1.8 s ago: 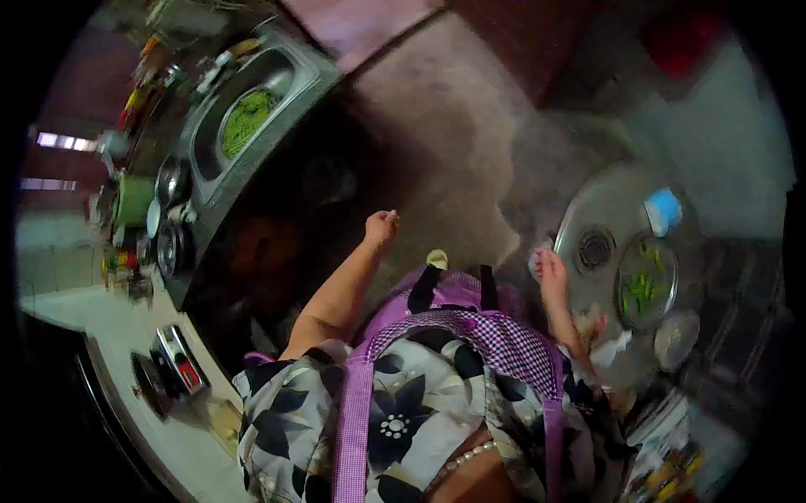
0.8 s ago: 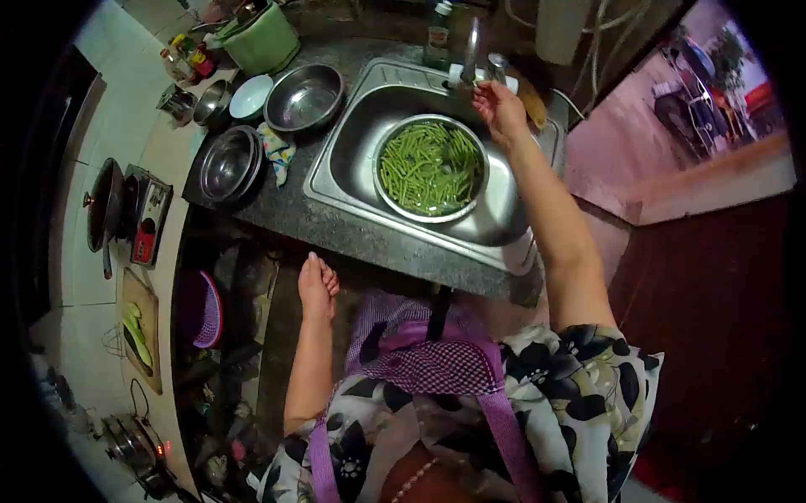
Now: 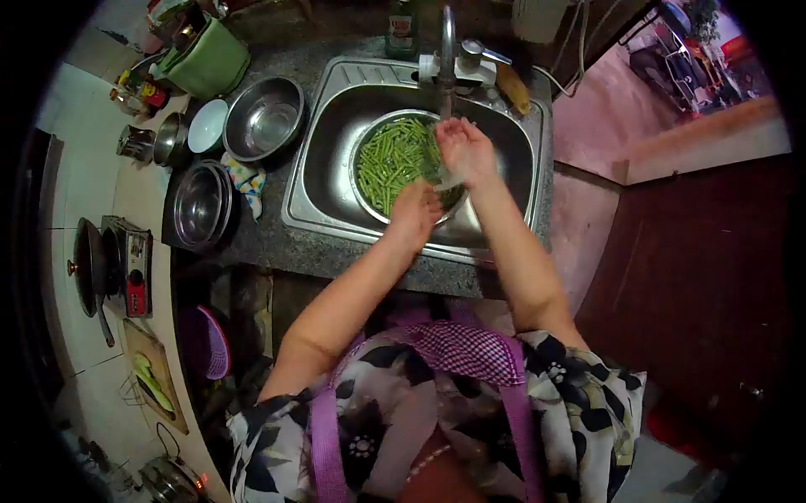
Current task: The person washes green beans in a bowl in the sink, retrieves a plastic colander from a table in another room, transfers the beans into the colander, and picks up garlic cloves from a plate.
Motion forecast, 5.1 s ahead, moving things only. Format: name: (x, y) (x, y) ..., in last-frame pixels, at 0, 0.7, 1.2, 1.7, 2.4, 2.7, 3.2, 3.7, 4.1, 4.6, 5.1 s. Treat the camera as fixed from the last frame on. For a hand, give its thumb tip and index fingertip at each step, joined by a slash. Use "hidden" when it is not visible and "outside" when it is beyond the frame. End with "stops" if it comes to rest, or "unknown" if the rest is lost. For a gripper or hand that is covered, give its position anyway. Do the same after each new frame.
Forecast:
cut green beans: (395, 163) (395, 163) (395, 163) (395, 163) (398, 164) (405, 172) (407, 173) (403, 167) (409, 181) (402, 174) (396, 168)
chrome faucet lever: (489, 53) (489, 53) (489, 53) (488, 58) (456, 51) stops
left hand: (420, 179)/(429, 186) (493, 189)/(504, 191) (434, 149)/(443, 139) (459, 188)/(465, 189) (381, 167)/(378, 177) (397, 171)/(399, 171) (382, 135)/(373, 137) (378, 141)/(390, 144) (381, 172)/(396, 173) (385, 177)/(389, 161) (368, 180)/(369, 169)
right hand: (464, 121)/(454, 120) (499, 162)/(498, 147) (457, 120)/(445, 120) (497, 92)/(508, 61) (406, 160)/(416, 154) (412, 170)/(415, 160) (411, 127)/(412, 119) (411, 132)/(406, 136) (427, 161)/(429, 157) (412, 182)/(404, 162) (402, 190)/(390, 166)

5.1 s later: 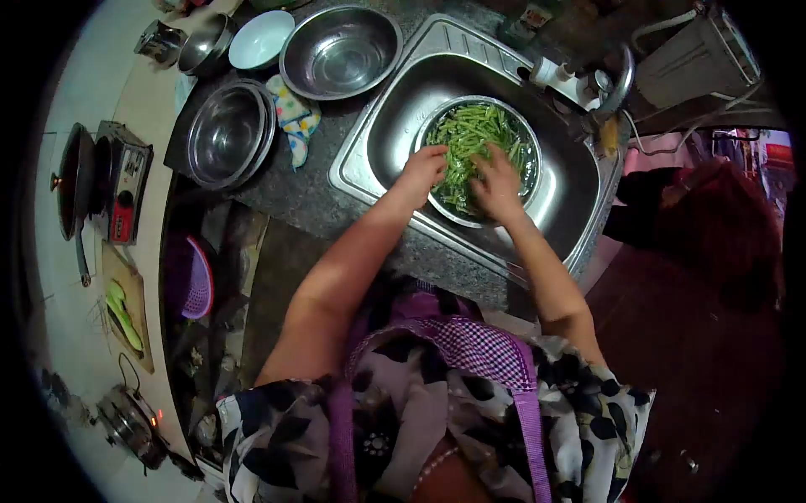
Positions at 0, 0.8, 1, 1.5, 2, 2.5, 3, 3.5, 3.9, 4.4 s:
cut green beans: (470, 155) (476, 146) (482, 146) (477, 147) (495, 126) (474, 76) (345, 58) (340, 53) stops
left hand: (446, 161)/(445, 147) (465, 128)/(465, 136) (453, 148)/(450, 146) (462, 120)/(453, 124) (492, 148)/(494, 148) (456, 89)/(465, 84) (313, 34)/(321, 33) (467, 100)/(470, 96) (483, 150)/(475, 143) (480, 181)/(470, 152)
right hand: (477, 184)/(474, 155) (506, 176)/(505, 171) (460, 213)/(461, 193) (483, 137)/(497, 122) (503, 151)/(511, 144) (473, 96)/(490, 78) (380, 0)/(373, 8) (496, 124)/(500, 112) (488, 144)/(491, 136) (493, 163)/(497, 156)

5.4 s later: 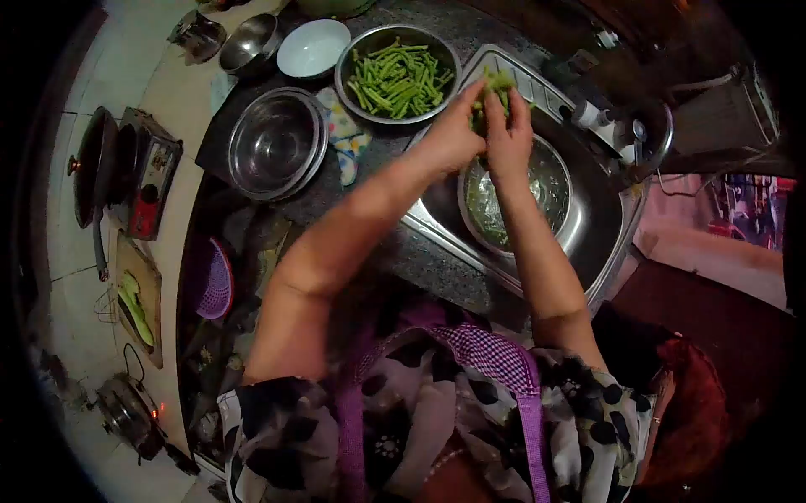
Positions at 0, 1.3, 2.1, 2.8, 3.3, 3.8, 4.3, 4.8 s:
left hand: (493, 142)/(484, 80) (505, 167)/(510, 153) (506, 197)/(501, 196) (469, 84)/(478, 76) (372, 42)/(376, 43) (521, 152)/(523, 144) (502, 135)/(502, 128) (373, 60)/(374, 53)
right hand: (490, 99)/(501, 88) (517, 158)/(515, 143) (514, 194)/(505, 193) (472, 86)/(471, 66) (480, 45)/(459, 48) (510, 192)/(516, 178) (469, 198)/(474, 196) (429, 68)/(436, 63)

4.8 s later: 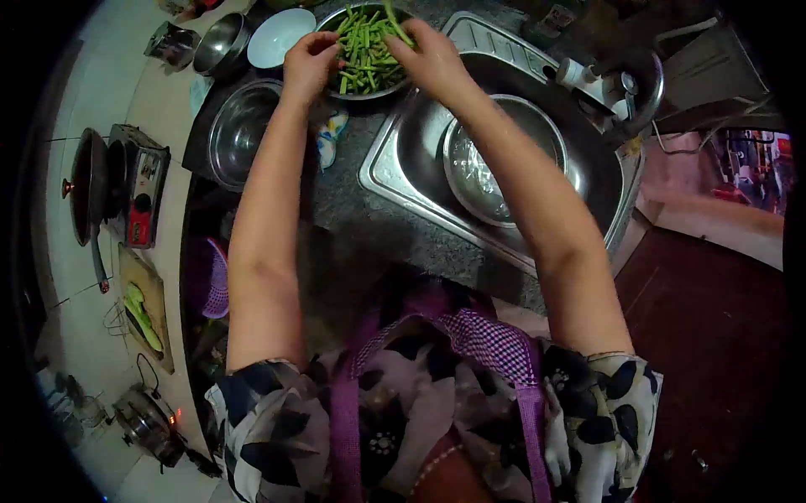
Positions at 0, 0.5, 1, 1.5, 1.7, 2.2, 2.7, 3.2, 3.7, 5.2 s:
large steel basin: (504, 161) (504, 161) (504, 161) (504, 161) (504, 161) (504, 161) (504, 161) (504, 163) (518, 172) (513, 167)
chrome faucet lever: (627, 91) (627, 91) (627, 91) (627, 91) (627, 91) (627, 91) (627, 91) (627, 91) (627, 91) (623, 114)
left hand: (335, 43)/(336, 36) (385, 118)/(386, 110) (416, 166)/(419, 159) (395, 199)/(397, 192) (400, 202)/(402, 195) (437, 206)/(441, 200) (440, 182)/(442, 175) (463, 165)/(449, 134) (476, 166)/(469, 167) (471, 153)/(466, 153)
right hand: (388, 41)/(398, 36) (478, 162)/(479, 137) (480, 117)/(481, 110) (456, 109)/(457, 103) (461, 110)/(466, 100) (505, 132)/(507, 126) (458, 22)/(448, 14) (534, 121)/(544, 99) (581, 192)/(589, 187) (630, 121)/(620, 116)

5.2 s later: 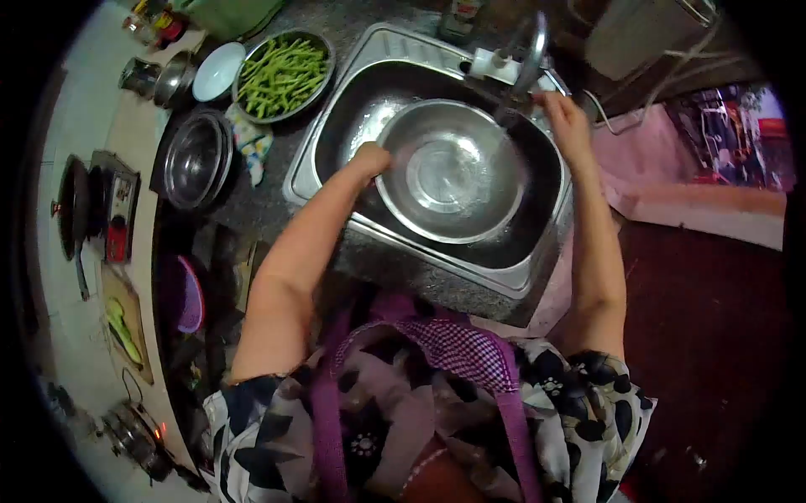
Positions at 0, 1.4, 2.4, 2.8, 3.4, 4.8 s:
large steel basin: (450, 171) (444, 197) hidden hidden hidden (267, 335)
left hand: (391, 160)/(389, 160) (290, 311)/(281, 294) (212, 439)/(207, 439) (183, 433)/(180, 435) (179, 424)/(179, 423) (155, 402)/(152, 397)
right hand: (548, 99)/(539, 97) (470, 233)/(478, 212) (218, 395)/(216, 393) (191, 416)/(190, 413) (135, 417)/(136, 412) (200, 407)/(202, 398)

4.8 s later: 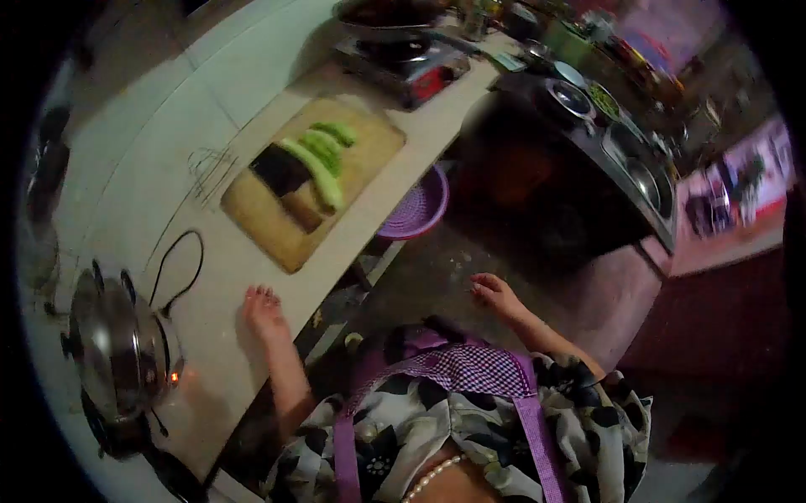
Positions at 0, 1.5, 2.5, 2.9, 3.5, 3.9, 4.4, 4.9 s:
medium steel bowl: (603, 102) (590, 111) (620, 146) (615, 147) (626, 141) (617, 113) (574, 80) (602, 85)
cut green beans: (603, 102) (602, 109) (645, 174) stops
chrome faucet lever: hidden (677, 129) (677, 129) (677, 129) (677, 129) (677, 129) (677, 129) (649, 117)
left hand: (260, 293)/(253, 285) (595, 121)/(580, 101) (614, 159)/(600, 142) (607, 164)/(599, 158) (607, 155)/(599, 130) (593, 136)/(587, 111) (561, 99)/(555, 99) (629, 115)/(618, 97)
right hand: (476, 286)/(472, 279) (620, 219)/(615, 216) (648, 234)/(644, 230) (644, 231)/(640, 227) (643, 231)/(639, 228) (645, 230)/(641, 226) (641, 236)/(637, 233) (668, 273)/(666, 269)

